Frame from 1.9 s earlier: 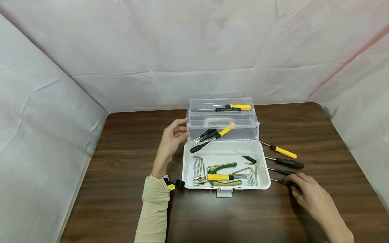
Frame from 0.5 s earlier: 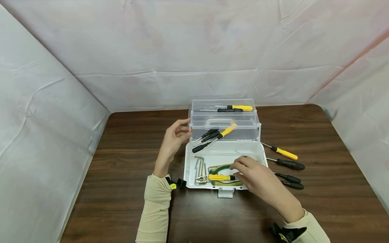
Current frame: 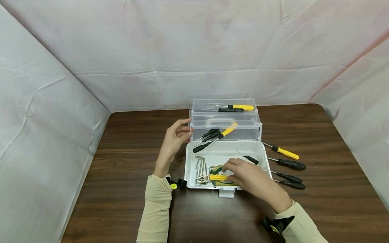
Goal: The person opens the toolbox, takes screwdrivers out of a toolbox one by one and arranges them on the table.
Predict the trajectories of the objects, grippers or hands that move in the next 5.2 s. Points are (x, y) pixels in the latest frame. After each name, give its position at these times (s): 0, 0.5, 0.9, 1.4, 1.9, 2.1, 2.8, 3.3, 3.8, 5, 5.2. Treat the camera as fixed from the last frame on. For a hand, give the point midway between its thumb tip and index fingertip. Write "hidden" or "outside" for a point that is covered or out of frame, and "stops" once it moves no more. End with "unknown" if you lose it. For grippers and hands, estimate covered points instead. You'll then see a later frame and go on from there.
large yellow-handled screwdriver: (226, 178) (227, 178) (227, 178) (227, 177) (229, 176) (231, 174) (235, 172) (242, 169) (257, 165) (290, 167) (292, 167)
right hand: (224, 177) (221, 180) (220, 180) (221, 180) (222, 178) (223, 176) (227, 175) (235, 172) (250, 169) (283, 167) (285, 167)

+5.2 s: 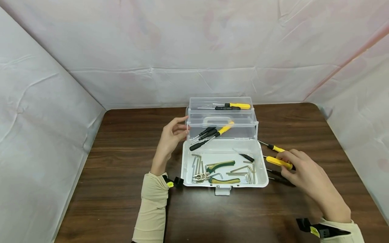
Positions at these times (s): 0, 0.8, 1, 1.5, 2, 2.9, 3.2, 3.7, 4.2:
large yellow-handled screwdriver: (287, 165) (285, 167) (284, 168) (283, 168) (282, 167) (276, 166) stops
right hand: (281, 165) (278, 168) (276, 168) (275, 168) (275, 166) (276, 164) (275, 161) (270, 153) (258, 147)

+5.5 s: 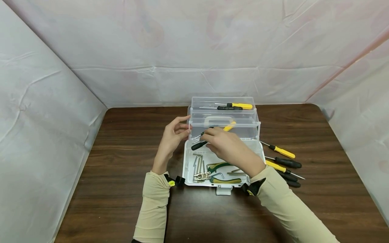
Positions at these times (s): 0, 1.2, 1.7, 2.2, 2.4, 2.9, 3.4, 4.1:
right hand: (203, 145) (196, 148) (196, 148) (195, 147) (194, 148) (194, 148) (204, 147) unknown

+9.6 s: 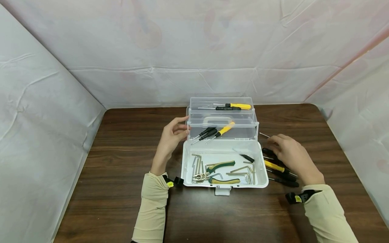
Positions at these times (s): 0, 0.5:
right hand: (269, 145) (269, 131)

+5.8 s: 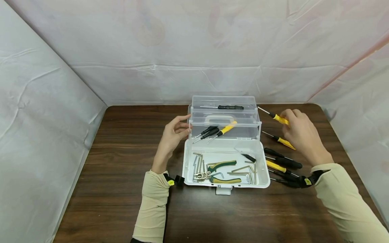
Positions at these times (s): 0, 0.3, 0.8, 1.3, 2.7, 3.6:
small yellow and black screwdriver: (277, 118) (279, 125) (278, 137) (278, 143) (276, 147) (276, 149)
right hand: (285, 122) (288, 129) (283, 140) (282, 145) (281, 148) (276, 127)

